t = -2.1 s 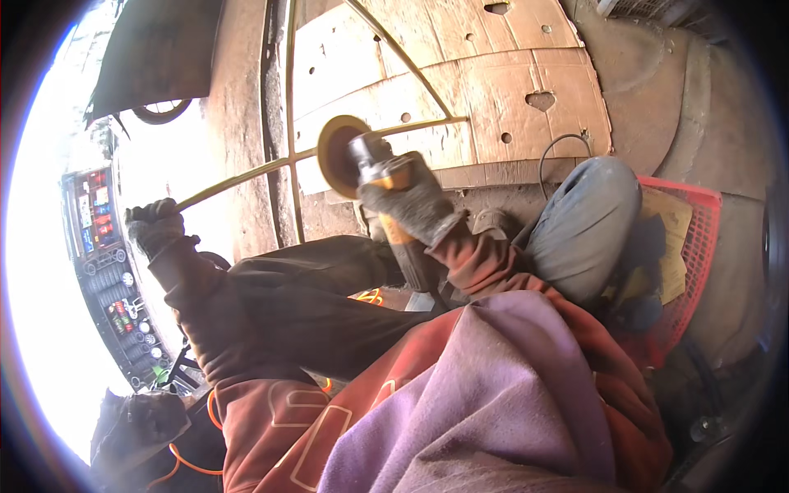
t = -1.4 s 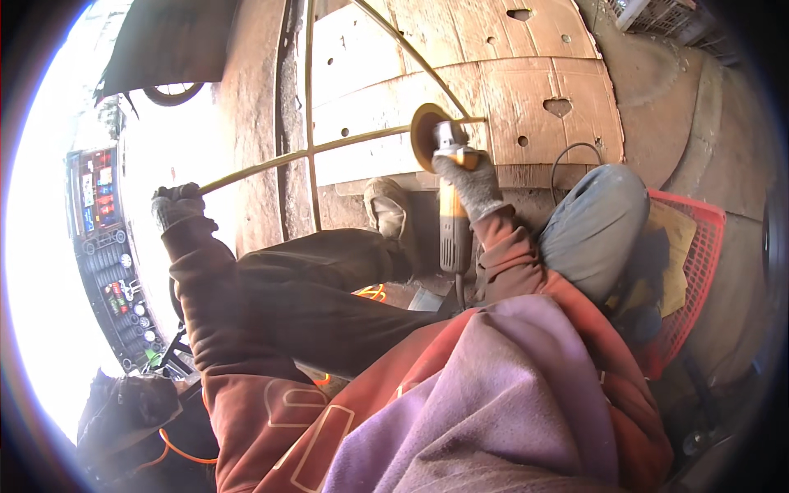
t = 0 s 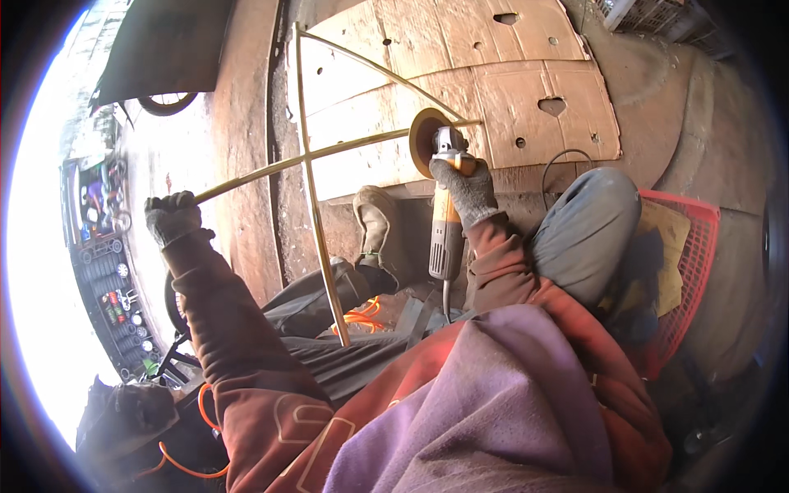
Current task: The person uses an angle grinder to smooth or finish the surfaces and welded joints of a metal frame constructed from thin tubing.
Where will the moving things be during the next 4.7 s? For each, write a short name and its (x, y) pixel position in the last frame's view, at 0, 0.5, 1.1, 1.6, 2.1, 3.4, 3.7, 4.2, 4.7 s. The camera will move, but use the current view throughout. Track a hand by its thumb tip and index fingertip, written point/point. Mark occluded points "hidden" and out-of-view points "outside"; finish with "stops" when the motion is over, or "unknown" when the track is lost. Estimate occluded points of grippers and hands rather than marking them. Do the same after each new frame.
orange angle grinder: (446, 197) (455, 193) (413, 195) (414, 204) (414, 204) (423, 215) (371, 231) (373, 233) (390, 213)
brass-colored metal tube frame: (306, 157) (301, 162) (301, 144) (311, 139) (311, 143) (317, 155) (309, 158) (303, 168) (298, 170)
left hand: (154, 196)/(160, 213) (141, 201)/(153, 223) (130, 180)/(141, 195) (127, 175)/(141, 197) (133, 186)/(147, 203) (135, 206)/(150, 223) (136, 210)/(143, 225) stops
right hand: (433, 164)/(437, 164) (443, 156)/(448, 157) (389, 171)/(398, 159) (395, 172)/(399, 170) (393, 175)/(399, 167) (402, 189)/(417, 177) (346, 231)/(365, 195) (344, 236)/(364, 204) (366, 208)/(387, 184)

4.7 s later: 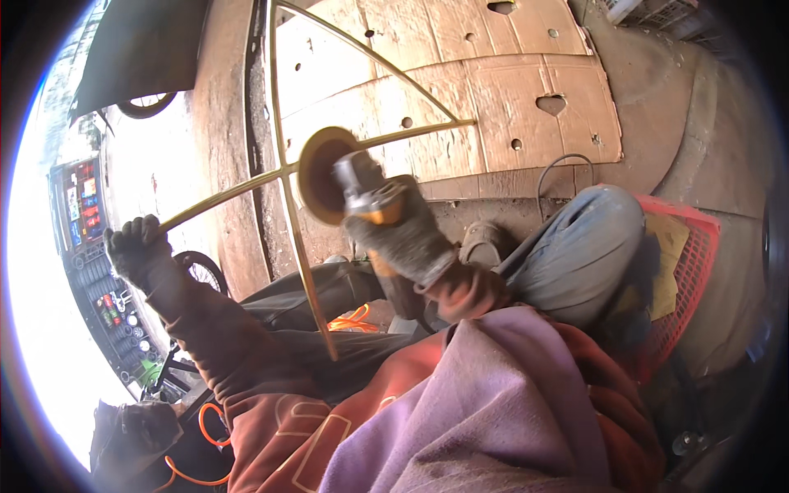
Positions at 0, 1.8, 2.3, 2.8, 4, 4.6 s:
orange angle grinder: (380, 228) (494, 232) hidden hidden (668, 121) (630, 185)
brass-colored metal tube frame: (284, 170) (304, 124) (278, 306) (280, 133) (241, 223) (221, 342)
left hand: (114, 229)/(125, 245) (47, 141)/(58, 134) unknown
right hand: (354, 223)/(376, 194) (525, 181)/(498, 179) unknown

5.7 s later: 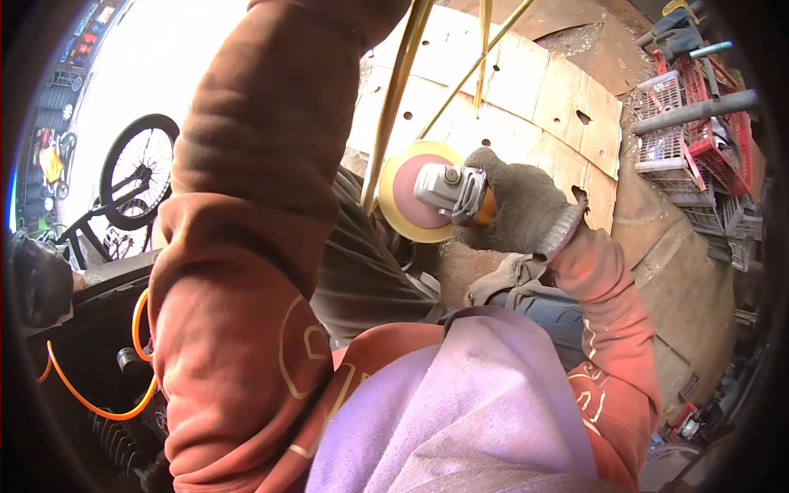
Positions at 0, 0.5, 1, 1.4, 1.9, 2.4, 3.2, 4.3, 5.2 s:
orange angle grinder: (475, 201) (486, 172) (499, 176) (515, 153) (532, 136) (529, 125) (477, 196) (531, 136) (581, 251)
brass-colored metal tube frame: (413, 49) (426, 35) (442, 19) (456, 5) (499, 22) outside (393, 2) (471, 10) (481, 52)
right hand: (466, 228)/(478, 177) (483, 203)/(488, 149) (486, 202)/(492, 149) (495, 175)/(511, 135) (512, 157)/(521, 121) (502, 136)/(516, 115) (456, 199)/(465, 176) (504, 149)/(504, 126) (594, 224)/(597, 225)

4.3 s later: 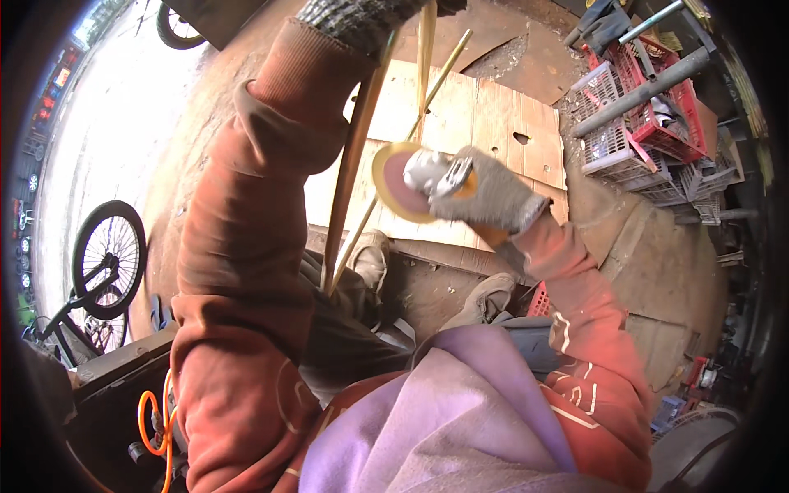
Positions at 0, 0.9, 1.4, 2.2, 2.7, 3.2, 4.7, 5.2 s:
orange angle grinder: (461, 187) (535, 278) (531, 282) (485, 285) (410, 268) (405, 252) (404, 245) (403, 245)
brass-colored metal tube frame: (374, 86) (399, 113) (403, 143) (418, 82) (381, 126) (382, 123) (247, 130) (277, 122)
left hand: outside (394, 59)/(402, 59) (398, 117)/(390, 103) (454, 84)/(440, 94) (357, 59)/(351, 80) (332, 5)/(316, 59) (167, 27)/(166, 32) (207, 21)/(204, 41)
right hand: (437, 208)/(434, 182) (543, 251)/(547, 249) (546, 245)/(542, 241) (488, 246)/(486, 246) (407, 231)/(405, 229) (408, 215)/(406, 212) stops

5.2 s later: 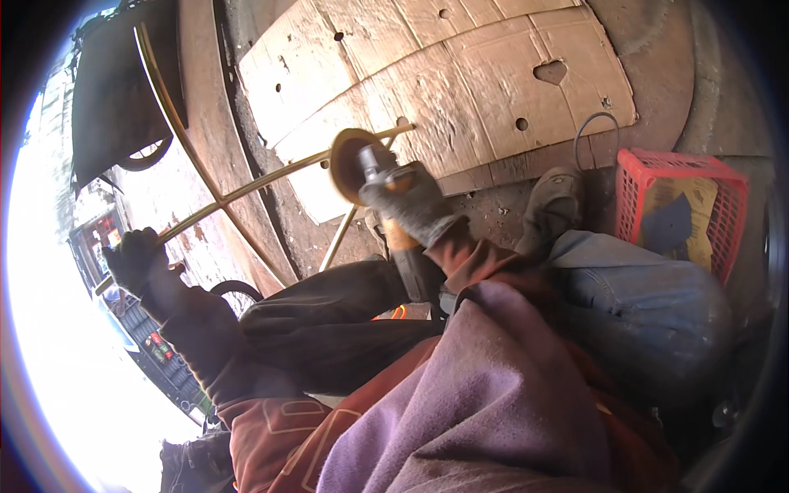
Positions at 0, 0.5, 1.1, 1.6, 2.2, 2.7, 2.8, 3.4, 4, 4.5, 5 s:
orange angle grinder: (394, 219) (389, 221) (405, 221) (416, 222) (434, 214) (417, 228) (376, 251) (368, 259) (396, 244) (407, 247) (399, 261)
brass-colored metal tube frame: (222, 202) (218, 197) (222, 199) (242, 210) (236, 203) (232, 198) (231, 203) (240, 197) (241, 193) (246, 215) (247, 223)
left hand: (115, 243)/(128, 252) (108, 243)/(119, 251) (91, 269)/(103, 260) (125, 288)/(125, 279) (103, 307)/(114, 301) (107, 281)/(112, 285) (110, 283)/(115, 287) (127, 284)/(117, 284) (54, 294)/(64, 303) (58, 335)/(81, 340) (104, 317)/(119, 324)
right hand: (373, 186)/(384, 181) (362, 187)/(371, 186) (378, 186)/(386, 188) (383, 193)/(393, 185) (411, 175)/(416, 175) (390, 196)/(397, 194) (341, 224)/(353, 225) (333, 235)/(339, 227) (369, 209)/(372, 209) (377, 214)/(383, 210) (365, 236)/(374, 229)

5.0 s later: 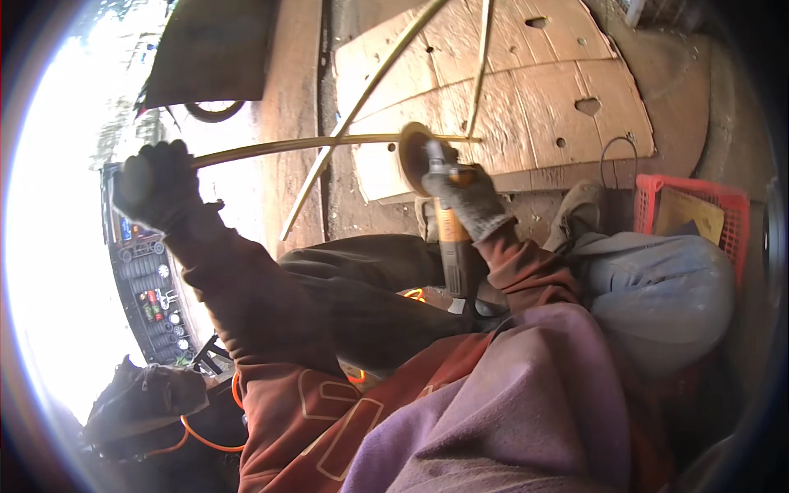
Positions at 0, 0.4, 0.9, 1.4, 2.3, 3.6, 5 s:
orange angle grinder: (449, 216) (457, 209) (443, 216) (421, 212) (421, 210) (422, 212) (469, 189)
brass-colored metal tube frame: (333, 141) (329, 151) (332, 152) (325, 136) (332, 134) (325, 145) (307, 150)
left hand: (160, 150)/(167, 168) (168, 169)/(172, 181) (169, 168)/(176, 181) (144, 153)/(156, 158) (144, 160)/(166, 158) (132, 179)/(154, 179) (131, 178)/(143, 175)
right hand: (429, 181)/(435, 184) (438, 172)/(442, 174) (417, 184)/(421, 179) (398, 174)/(402, 172) (394, 169)/(401, 165) (398, 175)/(400, 174) (462, 152)/(465, 157)

